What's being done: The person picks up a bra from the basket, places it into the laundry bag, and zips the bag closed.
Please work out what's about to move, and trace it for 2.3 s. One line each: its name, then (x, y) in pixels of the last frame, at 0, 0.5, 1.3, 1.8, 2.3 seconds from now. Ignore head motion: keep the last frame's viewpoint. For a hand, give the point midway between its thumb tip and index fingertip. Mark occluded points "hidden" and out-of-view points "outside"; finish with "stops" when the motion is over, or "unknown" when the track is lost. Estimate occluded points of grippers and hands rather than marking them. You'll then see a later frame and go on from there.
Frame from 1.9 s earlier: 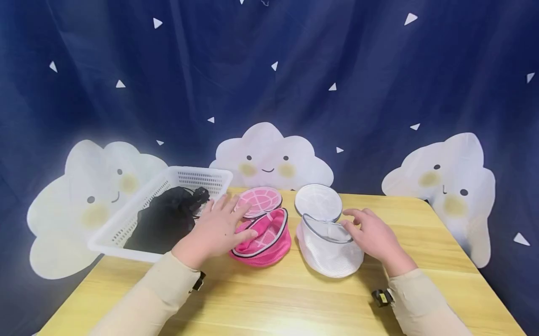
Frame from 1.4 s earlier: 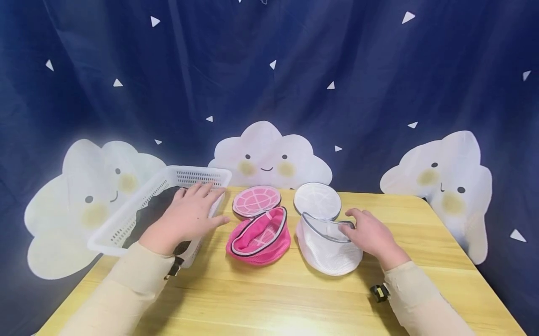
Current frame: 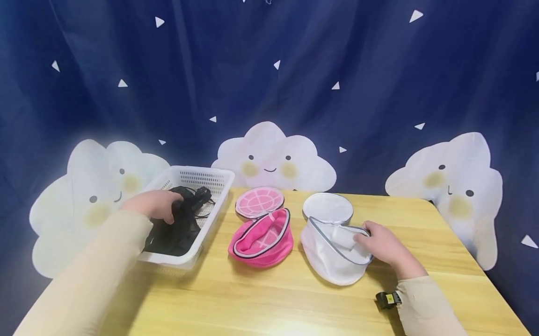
black bra: (173, 231) (177, 228) (174, 224) (190, 192) (226, 180)
left hand: (172, 212) (169, 217) (174, 203) (179, 169) (200, 154)

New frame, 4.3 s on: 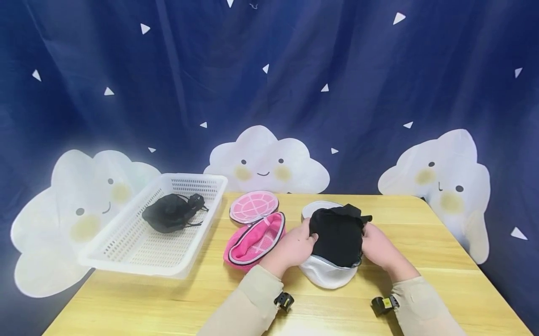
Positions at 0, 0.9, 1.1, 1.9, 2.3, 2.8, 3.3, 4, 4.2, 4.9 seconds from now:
black bra: (337, 235) (334, 226) (333, 226) (332, 234) (331, 233) (331, 234) (326, 243) (337, 256) (338, 257) (334, 243)
white mesh laundry bag: (329, 264) (331, 255) (331, 253) (330, 253) (330, 254) (333, 257) (333, 255) (341, 258) (341, 259) (338, 255)
left hand: (314, 230) (307, 227) (307, 227) (306, 246) (305, 239) (317, 233) (299, 222) (322, 251) (326, 254) (316, 227)
right hand: (346, 229) (355, 227) (357, 222) (353, 232) (350, 223) (350, 228) (350, 228) (353, 225) (352, 225) (356, 220)

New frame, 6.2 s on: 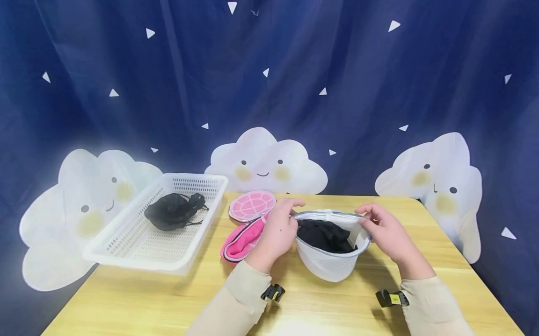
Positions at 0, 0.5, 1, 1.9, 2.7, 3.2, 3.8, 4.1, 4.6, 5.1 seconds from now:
black bra: (324, 236) (332, 248) (331, 247) (332, 254) (331, 260) (333, 266) (335, 268) (337, 269) (337, 270) (336, 273)
white mesh laundry bag: (331, 249) (335, 254) (335, 254) (334, 256) (333, 256) (334, 255) (337, 257) (339, 259) (340, 263) (339, 265)
left hand: (299, 212) (307, 220) (308, 220) (313, 228) (307, 223) (309, 220) (313, 220) (315, 222) (319, 228) (320, 230)
right hand: (357, 217) (355, 221) (358, 216) (343, 224) (341, 223) (344, 223) (353, 220) (353, 224) (352, 226) (351, 231)

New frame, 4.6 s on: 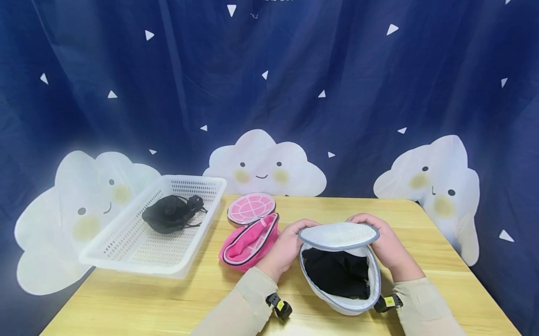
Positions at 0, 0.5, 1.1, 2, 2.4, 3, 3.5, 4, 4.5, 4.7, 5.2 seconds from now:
black bra: (336, 273) (336, 276) (341, 293) hidden hidden hidden hidden hidden hidden hidden hidden
white mesh laundry bag: (339, 266) (339, 268) (344, 270) (342, 273) (342, 273) (341, 277) (341, 282) (341, 281) (340, 279) (339, 278) (333, 269)
left hand: (318, 230) (320, 232) (320, 240) (312, 239) (322, 236) (325, 241) (327, 244) (327, 244) (325, 241) (324, 240) (316, 232)
right hand: (351, 228) (350, 233) (356, 236) (356, 239) (354, 240) (341, 236) (337, 247) (340, 249) (341, 247) (342, 245) (350, 236)

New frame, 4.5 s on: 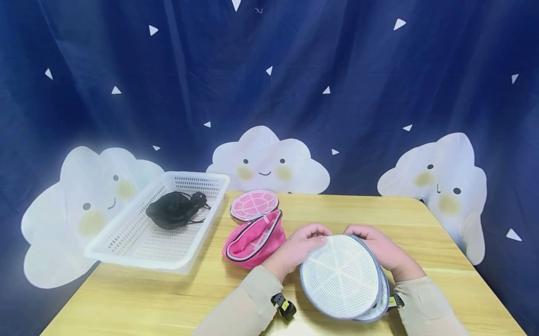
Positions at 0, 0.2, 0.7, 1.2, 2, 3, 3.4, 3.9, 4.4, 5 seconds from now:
white mesh laundry bag: (344, 277) (343, 276) (336, 267) (331, 256) (344, 268) (335, 282) (335, 280) (335, 278) (331, 270) (326, 256)
left hand: (329, 239) (328, 237) (320, 229) (311, 223) (329, 235) (329, 245) (328, 242) (326, 239) (319, 233) (307, 222)
right hand: (344, 245) (346, 243) (354, 234) (360, 230) (351, 230) (340, 242) (340, 241) (342, 240) (345, 238) (349, 234)

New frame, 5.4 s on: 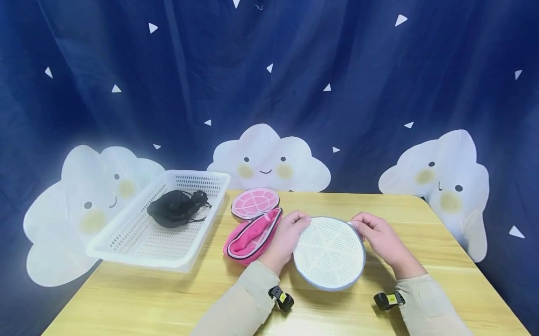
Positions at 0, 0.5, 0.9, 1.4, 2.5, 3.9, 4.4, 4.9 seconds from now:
white mesh laundry bag: (329, 254) (339, 259) (339, 268) (335, 279) (330, 282) (326, 270) (324, 266) (324, 262)
left hand: (311, 220) (320, 229) (321, 236) (328, 243) (324, 243) (314, 232) (311, 229) (308, 226)
right hand: (352, 227) (354, 223) (348, 229) (338, 237) (333, 240) (340, 235) (343, 233) (345, 232)

